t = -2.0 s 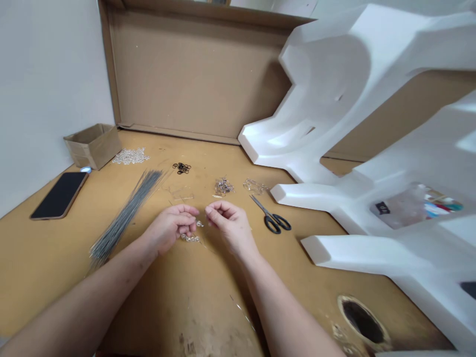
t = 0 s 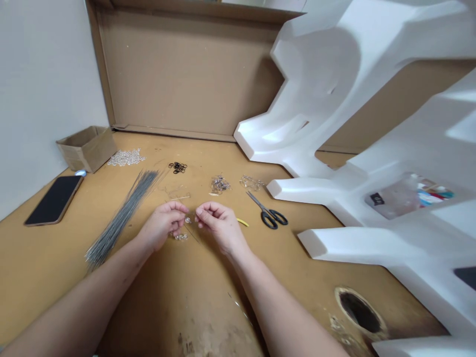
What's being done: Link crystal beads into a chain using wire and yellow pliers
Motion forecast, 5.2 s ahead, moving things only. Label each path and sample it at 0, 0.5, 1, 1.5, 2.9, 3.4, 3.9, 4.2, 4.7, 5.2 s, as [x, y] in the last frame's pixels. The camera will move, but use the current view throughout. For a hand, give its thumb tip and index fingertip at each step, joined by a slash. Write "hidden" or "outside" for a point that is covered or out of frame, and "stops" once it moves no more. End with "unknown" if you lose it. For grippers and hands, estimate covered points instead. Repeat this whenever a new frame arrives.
left hand: [185, 214]/[187, 211] [189, 218]/[188, 215] [190, 216]/[190, 216] [189, 215]/[191, 215] [187, 219]/[187, 215] [184, 221]/[188, 216] [186, 220]/[188, 219] [187, 221]/[186, 224] [185, 217]/[184, 220] [190, 222]/[186, 224]

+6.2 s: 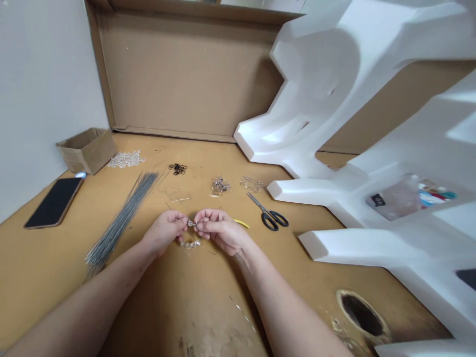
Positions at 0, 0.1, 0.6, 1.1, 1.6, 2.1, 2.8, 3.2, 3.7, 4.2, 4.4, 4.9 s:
right hand: [197, 227]/[197, 222] [197, 229]/[197, 222] [196, 225]/[199, 221] [198, 225]/[200, 219] [197, 223]/[200, 219] [197, 223]/[199, 218] [197, 222]/[198, 218] [198, 214]/[198, 217] [197, 223]/[198, 216] stops

